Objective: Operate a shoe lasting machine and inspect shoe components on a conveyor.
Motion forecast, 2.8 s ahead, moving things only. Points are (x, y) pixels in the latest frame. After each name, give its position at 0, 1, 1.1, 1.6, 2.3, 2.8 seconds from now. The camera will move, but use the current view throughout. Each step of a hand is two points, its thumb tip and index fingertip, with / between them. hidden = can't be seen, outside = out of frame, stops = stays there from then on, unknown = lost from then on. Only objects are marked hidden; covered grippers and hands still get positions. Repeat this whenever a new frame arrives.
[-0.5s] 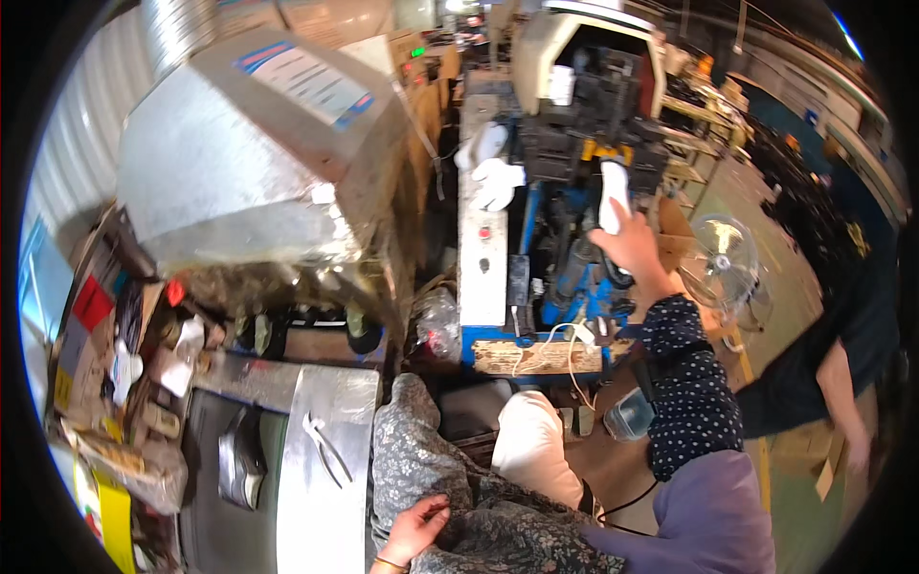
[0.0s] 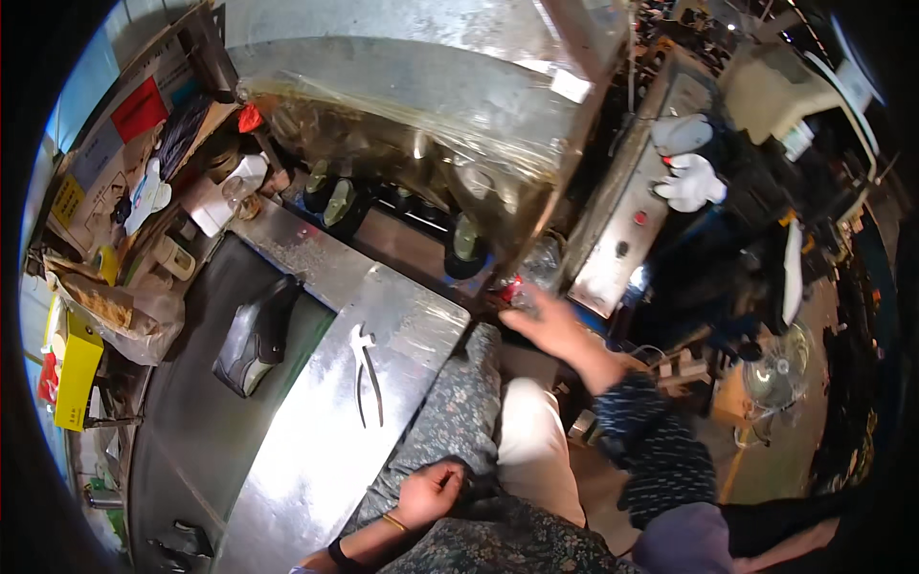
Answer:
black shoe with white insole: (465, 241) (472, 441) (469, 444) (461, 447) stops
left hand: (460, 477)/(460, 472) (478, 433)/(451, 377) (471, 435)/(444, 384) (455, 437)/(428, 393) (458, 435)/(427, 391) (457, 443)/(422, 400)
right hand: (522, 312)/(540, 284) (473, 492)/(495, 428) (467, 487)/(490, 431) (477, 449)/(480, 428) (480, 437)/(482, 414) (478, 442)/(476, 421)

